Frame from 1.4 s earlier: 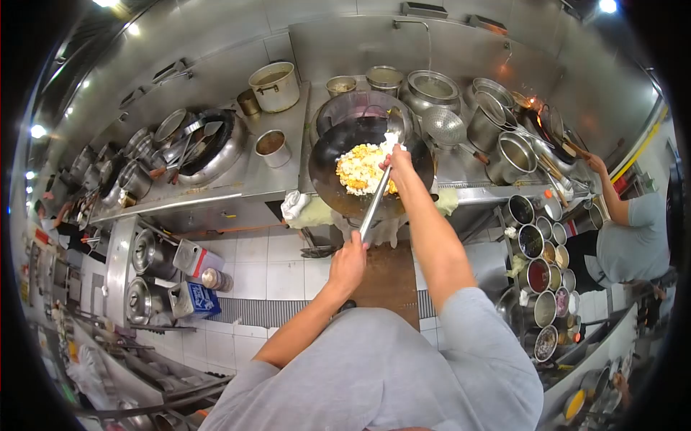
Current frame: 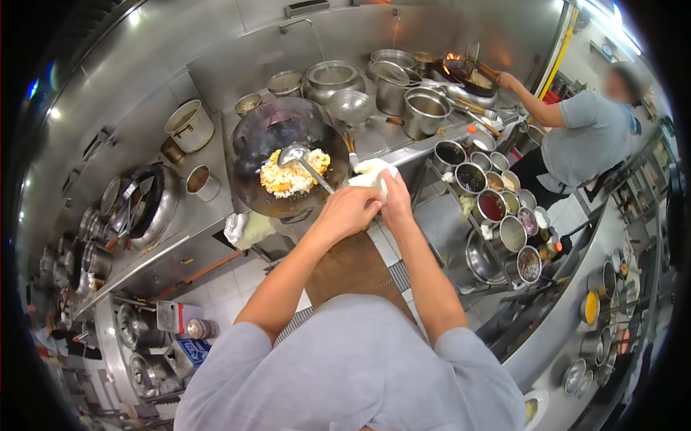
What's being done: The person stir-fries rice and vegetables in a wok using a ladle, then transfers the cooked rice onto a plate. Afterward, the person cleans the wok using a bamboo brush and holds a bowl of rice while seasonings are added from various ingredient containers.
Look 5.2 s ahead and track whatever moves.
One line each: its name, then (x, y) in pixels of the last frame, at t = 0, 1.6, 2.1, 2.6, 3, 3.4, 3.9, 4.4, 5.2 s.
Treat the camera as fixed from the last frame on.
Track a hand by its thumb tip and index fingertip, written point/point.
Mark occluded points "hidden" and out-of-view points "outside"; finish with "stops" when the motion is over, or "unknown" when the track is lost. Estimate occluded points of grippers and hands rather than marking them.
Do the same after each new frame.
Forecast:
black wok: (292, 170) (292, 170) (292, 170) (292, 170) (292, 170) (287, 150) (271, 127) stops
long metal ladle with wooden handle: (318, 178) (318, 178) (318, 178) (318, 178) (318, 178) (312, 152) (293, 104) (266, 76) (282, 93)
white paper towel: (373, 178) hidden (471, 253) hidden hidden hidden hidden hidden hidden
left hand: (380, 204)/(377, 194) (392, 191)/(397, 184) (463, 264)/(479, 246) (386, 281)/(388, 266) (312, 210)/(306, 211) (303, 182)/(294, 187) (287, 141)/(283, 144) (287, 141)/(282, 144) (274, 145)/(270, 152)
right hand: (380, 169)/(372, 165) (398, 179)/(401, 162) (474, 252)/(474, 250) (500, 256)/(503, 256) (438, 228)/(439, 220) (323, 174)/(319, 172) (290, 96)/(292, 87) (247, 51)/(254, 53) (257, 74)/(263, 77)

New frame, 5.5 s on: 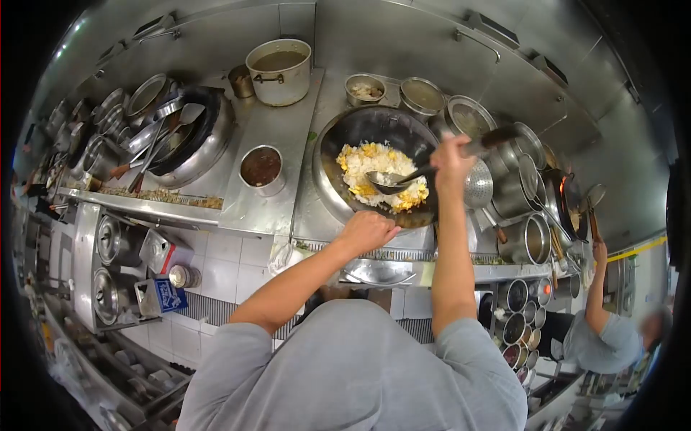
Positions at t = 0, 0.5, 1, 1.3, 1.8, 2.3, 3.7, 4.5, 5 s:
black wok: (380, 167) (379, 174) (385, 161) (389, 157) (389, 157) (389, 157) (389, 157) (376, 172) (374, 187)
long metal ladle with wooden handle: (439, 164) (439, 168) (431, 137) (432, 118) (419, 107) (458, 148) (406, 116) (432, 163) (459, 162)
left hand: (394, 232)/(381, 233) (383, 250)/(369, 252) (397, 225)/(389, 221) (361, 257)/(365, 237) (267, 349)/(265, 348) (275, 328)/(274, 325) (353, 229)/(355, 216) (384, 245)/(374, 242) (364, 270)/(354, 265)
right hand: (445, 128)/(450, 144) (450, 138)/(456, 154) (430, 109)/(438, 120) (426, 86)/(431, 99) (415, 84)/(422, 93) (452, 119)/(458, 131) (407, 90)/(407, 99) (437, 137)/(442, 151) (461, 141)/(467, 156)

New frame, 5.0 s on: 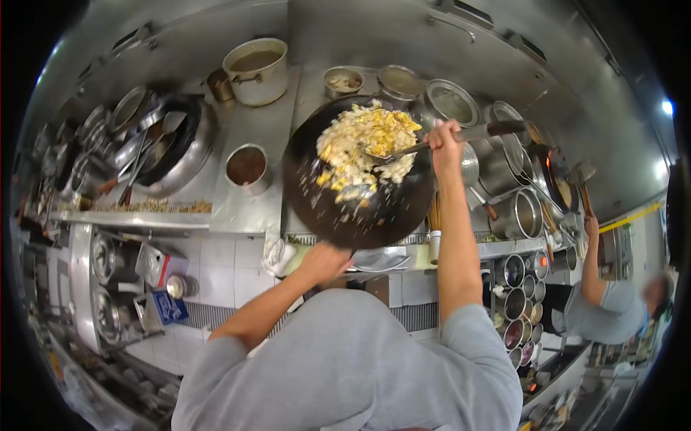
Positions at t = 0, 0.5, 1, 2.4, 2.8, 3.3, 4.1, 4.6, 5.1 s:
black wok: (358, 172) (360, 164) (373, 137) (373, 137) (373, 137) (372, 141) (353, 164) (357, 150) (364, 142)
long metal ladle with wooden handle: (441, 141) (450, 115) (410, 106) (392, 114) (391, 88) (428, 125) (433, 139) (431, 158) (412, 128)
left hand: (357, 256)/(346, 252) (364, 246)/(352, 242) (377, 224)/(382, 203) (285, 251)/(287, 244) (298, 243)/(300, 236) (373, 197)/(370, 196) (364, 237)/(349, 236) (368, 220)/(355, 220) (376, 205)/(368, 205)
right hand: (440, 119)/(447, 133) (452, 88)/(459, 104) (398, 86)/(405, 95) (393, 91)/(400, 102) (375, 72)/(380, 81) (424, 107)/(425, 114) (433, 110)/(436, 124) (430, 126)/(438, 139) (415, 97)/(422, 108)

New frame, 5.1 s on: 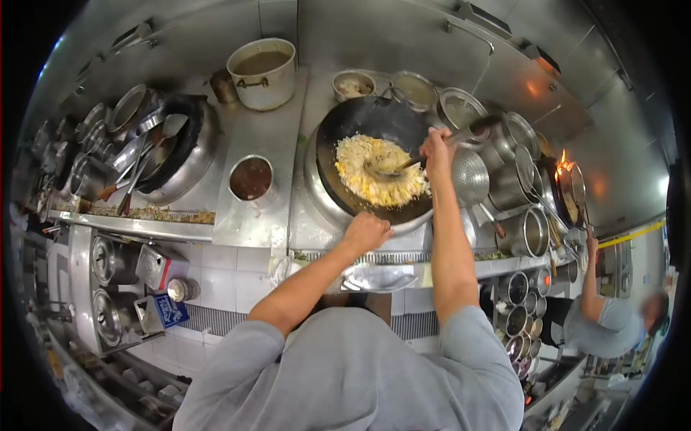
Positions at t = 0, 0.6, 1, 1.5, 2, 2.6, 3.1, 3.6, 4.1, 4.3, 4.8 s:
black wok: (379, 162) (388, 159) (388, 159) (388, 159) (388, 159) (389, 156) (382, 172) (372, 182) (384, 184) (385, 173) (391, 160)
long metal ladle with wooden handle: (432, 153) (415, 111) (429, 124) (435, 163) (405, 123) (429, 124) (456, 158) (436, 192) (463, 167) (500, 162) (417, 119)
left hand: (389, 230)/(380, 229) (376, 245)/(389, 220) (376, 242)/(389, 217) (379, 238)/(386, 220) (384, 232)/(378, 230) (384, 227)/(379, 226) (389, 237)/(377, 236) (384, 257)/(375, 256) (377, 262)/(367, 260) (389, 244)/(377, 244) (382, 249)/(392, 223)
right hand: (438, 119)/(445, 132) (413, 85)/(418, 95) (421, 108)/(425, 114) (427, 131)/(435, 145) (405, 92)/(413, 103) (422, 104)/(424, 113) (462, 132)/(465, 148) (449, 159)/(454, 175) (471, 141)/(478, 156) (512, 132)/(513, 150) (413, 94)/(423, 107)

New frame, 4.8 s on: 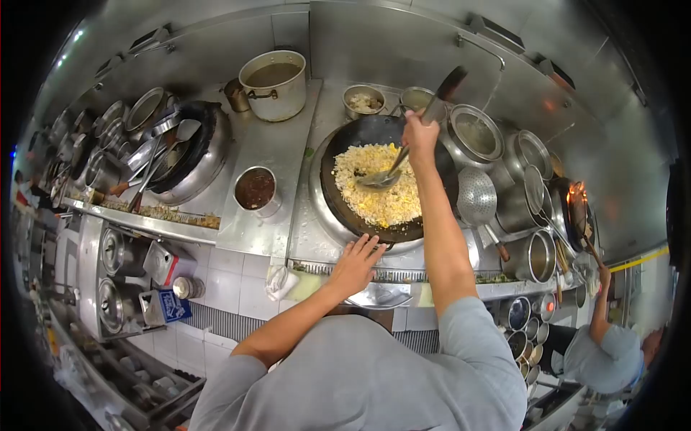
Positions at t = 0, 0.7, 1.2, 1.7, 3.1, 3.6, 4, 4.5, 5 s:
black wok: (388, 179) (388, 179) (388, 179) (388, 179) (371, 197) (364, 220) (365, 213) (366, 209) (387, 180)
long metal ladle with wooden handle: (413, 138) (430, 152) (440, 204) (403, 143) (427, 197) (442, 205) (437, 196) (456, 226) (421, 227)
left hand: (373, 268)/(384, 242) (376, 259)/(389, 242) (374, 263)/(385, 242) (368, 262)/(377, 244) (384, 267)/(371, 267) (365, 300)/(352, 295) (366, 295)/(352, 291) (364, 289)/(352, 284) (363, 269)/(371, 252)
right hand: (410, 112)/(420, 126) (426, 135)/(430, 147) (446, 165)/(449, 179) (401, 113)/(410, 124) (435, 167)/(439, 182) (457, 179)/(460, 194) (449, 171)/(453, 186) (458, 225)/(461, 223) (414, 238)/(422, 217)

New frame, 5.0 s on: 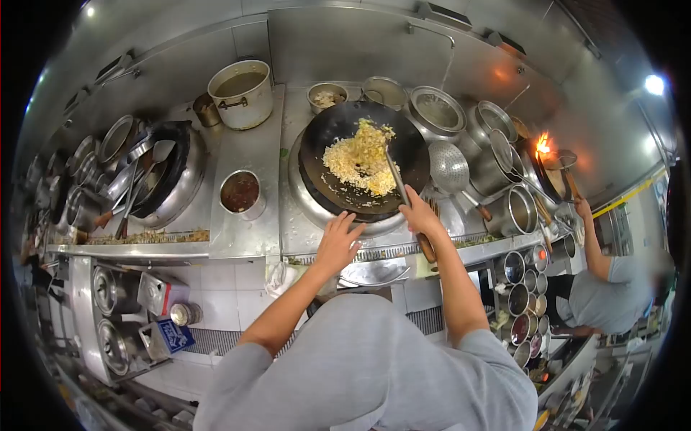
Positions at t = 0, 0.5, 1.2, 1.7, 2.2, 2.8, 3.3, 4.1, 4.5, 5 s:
black wok: (365, 157) (365, 157) (366, 164) (363, 175) (366, 172) (366, 170) (369, 158) stops
long metal ladle with wooden handle: (404, 194) (395, 192) (427, 198) (423, 201) (417, 212) (418, 204) (422, 139) (387, 107) (390, 112) (440, 151)
left hand: (359, 242)/(363, 224) (275, 265)/(274, 261) (373, 228)/(362, 228) (373, 247)/(361, 249) (378, 238)/(366, 239) (376, 244)/(363, 245) (372, 237)/(376, 215) (364, 232)/(375, 209) stops
right hand: (400, 205)/(403, 186) (396, 214)/(399, 192) (442, 220)/(429, 197) (441, 225)/(428, 202) (439, 234)/(428, 211) (435, 229)/(425, 210) (422, 108)/(426, 120) (383, 74)/(389, 82) (381, 91)/(385, 96) (435, 122)/(440, 133)

